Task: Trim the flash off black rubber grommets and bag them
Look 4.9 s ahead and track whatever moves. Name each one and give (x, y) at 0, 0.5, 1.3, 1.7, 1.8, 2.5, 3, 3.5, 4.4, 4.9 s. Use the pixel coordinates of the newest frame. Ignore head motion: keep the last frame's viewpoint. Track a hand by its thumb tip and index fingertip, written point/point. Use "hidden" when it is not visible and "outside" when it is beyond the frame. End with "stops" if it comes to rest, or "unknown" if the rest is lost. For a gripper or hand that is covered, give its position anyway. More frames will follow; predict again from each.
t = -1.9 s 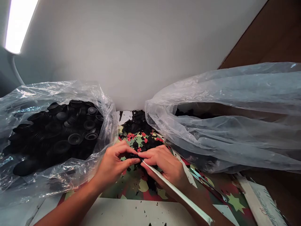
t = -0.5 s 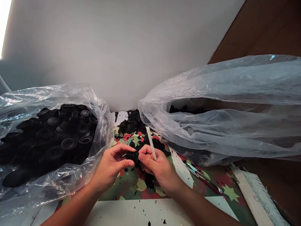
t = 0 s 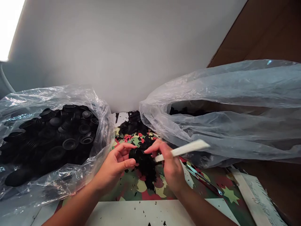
white-handled trimming tool: (182, 151) (168, 187) (167, 169) (170, 161) (171, 162) (178, 148) (135, 179) (145, 199) (152, 166) (163, 158)
black rubber grommet: (135, 155) (132, 153) (137, 159) (127, 154) (128, 153) (133, 154) (132, 159) (130, 164) (133, 156) (133, 155)
left hand: (138, 160)/(135, 150) (133, 153)/(131, 150) (138, 162)/(136, 155) (123, 145)/(126, 150) (128, 149)/(125, 149) (135, 159)/(131, 142) (132, 162)/(140, 151) (136, 167)/(138, 171) (136, 161)/(134, 151) (134, 158)/(131, 150)
right hand: (155, 144)/(144, 158) (141, 162)/(140, 165) (152, 144)/(147, 146) (151, 143)/(149, 147) (150, 145)/(150, 150) (156, 143)/(148, 140) (139, 158)/(138, 165) (137, 164)/(144, 177) (138, 153)/(141, 162) (139, 152)/(142, 165)

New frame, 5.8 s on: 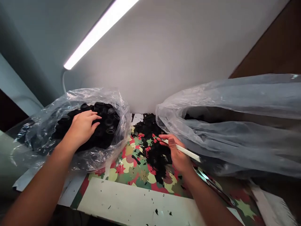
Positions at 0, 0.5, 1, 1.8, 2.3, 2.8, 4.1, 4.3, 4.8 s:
white-handled trimming tool: (180, 148) (185, 148) (187, 154) (174, 159) (172, 164) (184, 158) (190, 151) (159, 166) (152, 161)
black rubber grommet: hidden hidden (155, 145) (148, 145) (148, 145) (149, 141) (149, 145) (150, 144) (148, 149)
left hand: (97, 121)/(101, 120) (141, 140)/(145, 141) (153, 144)/(146, 148) (147, 140)/(144, 136) (152, 144)/(145, 132) (149, 142)/(142, 127) (150, 140)/(147, 141) (149, 138)/(146, 143) (151, 153)/(153, 145)
right hand: (170, 136)/(160, 139) (167, 135)/(165, 136) (170, 138)/(162, 139) (156, 146)/(156, 149) (155, 149)/(154, 152) (165, 142)/(165, 147) (167, 139)/(165, 141) (157, 145)/(151, 140) (153, 148)/(151, 151)

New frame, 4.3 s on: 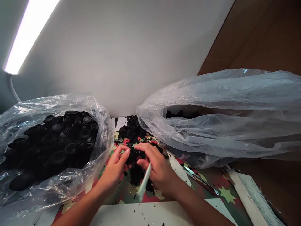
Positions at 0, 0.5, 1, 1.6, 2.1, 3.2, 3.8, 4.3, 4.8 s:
white-handled trimming tool: (145, 181) (139, 173) (144, 183) (140, 212) (155, 157) (175, 164) (172, 179) (172, 172) (169, 179)
black rubber grommet: (134, 155) (133, 160) (133, 161) (117, 148) (134, 154) (133, 159) (131, 160) (132, 159) (129, 161)
left hand: (132, 149)/(130, 154) (137, 165)/(138, 155) (134, 160)/(136, 161) (120, 142)/(125, 149) (137, 159)/(137, 146) (135, 160)/(133, 159) (133, 159)/(133, 160) (133, 159)/(132, 161) (133, 161)/(133, 163)
right hand: (141, 155)/(134, 150) (139, 158)/(137, 162) (137, 160)/(141, 171) (135, 171)/(138, 187) (137, 154)/(139, 163) (150, 152)/(142, 155) (141, 164)/(141, 169) (143, 158)/(143, 162) (140, 164)/(140, 170)

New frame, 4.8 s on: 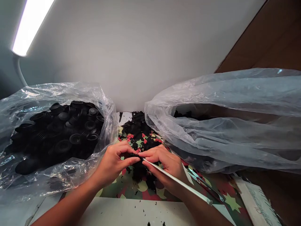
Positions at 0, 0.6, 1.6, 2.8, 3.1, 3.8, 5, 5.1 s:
white-handled trimming tool: (177, 180) (176, 185) (175, 166) (174, 181) (171, 172) (175, 182) (168, 151) (166, 151)
black rubber grommet: (135, 156) (133, 157) (135, 155) (137, 152) (141, 153) (139, 151) (120, 137) (114, 136)
left hand: (138, 157)/(138, 159) (139, 158)/(138, 160) (139, 156)/(138, 156) (142, 156)/(134, 153) (141, 158)/(136, 155) (141, 154)/(136, 152) (119, 135)/(117, 134) (106, 133)/(103, 132)
right hand: (146, 161)/(146, 167) (145, 162)/(144, 167) (151, 147)/(150, 152) (145, 157)/(144, 162) (153, 147)/(148, 151) (146, 156)/(146, 162) (161, 143)/(160, 149) (162, 143)/(162, 148)

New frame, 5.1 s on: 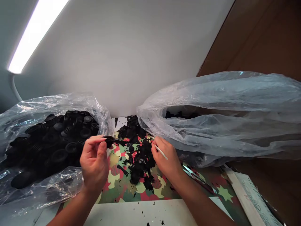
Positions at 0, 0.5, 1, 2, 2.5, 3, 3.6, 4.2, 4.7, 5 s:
white-handled trimming tool: (160, 151) (168, 163) (149, 152) (140, 184) (144, 171) (144, 167) (149, 156) (154, 148) (153, 156) (148, 157)
black rubber grommet: (108, 141) (123, 152) (133, 158) (131, 159) (131, 162) (129, 163) (125, 156) (127, 152) (118, 153) (75, 129)
left hand: (100, 140)/(98, 139) (122, 141)/(125, 145) (140, 162)/(139, 151) (138, 160)/(135, 162) (139, 163)/(134, 166) (136, 163)/(131, 170) (133, 157)/(128, 155) (123, 141)/(129, 150) (122, 153)/(129, 152) (78, 130)/(82, 120)
right hand: (157, 144)/(156, 150) (147, 149)/(142, 153) (136, 153)/(143, 165) (140, 158)/(136, 162) (139, 157)/(136, 162) (138, 157)/(135, 162) (147, 150)/(148, 158) (147, 142)/(147, 152) (146, 150)/(149, 161) (142, 155)/(147, 166)

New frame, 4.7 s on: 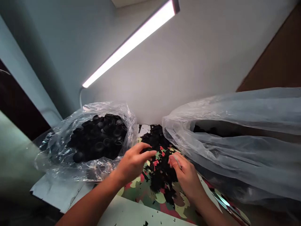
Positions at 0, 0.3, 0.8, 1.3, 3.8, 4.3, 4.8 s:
white-handled trimming tool: (177, 163) (171, 163) (175, 153) (195, 148) (204, 138) (251, 83) (245, 89)
black rubber grommet: (145, 151) (114, 125) hidden hidden hidden hidden hidden
large translucent white plastic bag: (236, 141) (236, 141) (236, 141) (236, 141) (297, 136) (265, 132) (224, 137)
bunch of untrimmed black rubber grommets: hidden hidden hidden hidden hidden (209, 123) (223, 116)
left hand: (149, 151)/(153, 153) (116, 126)/(119, 119) (124, 116)/(126, 121) (174, 225)/(192, 215) unknown
right hand: (170, 155)/(172, 167) (165, 158)/(170, 172) (170, 154)/(166, 160) (189, 141)/(180, 148) (215, 147)/(205, 147) (240, 95)/(244, 73) (230, 93)/(230, 91)

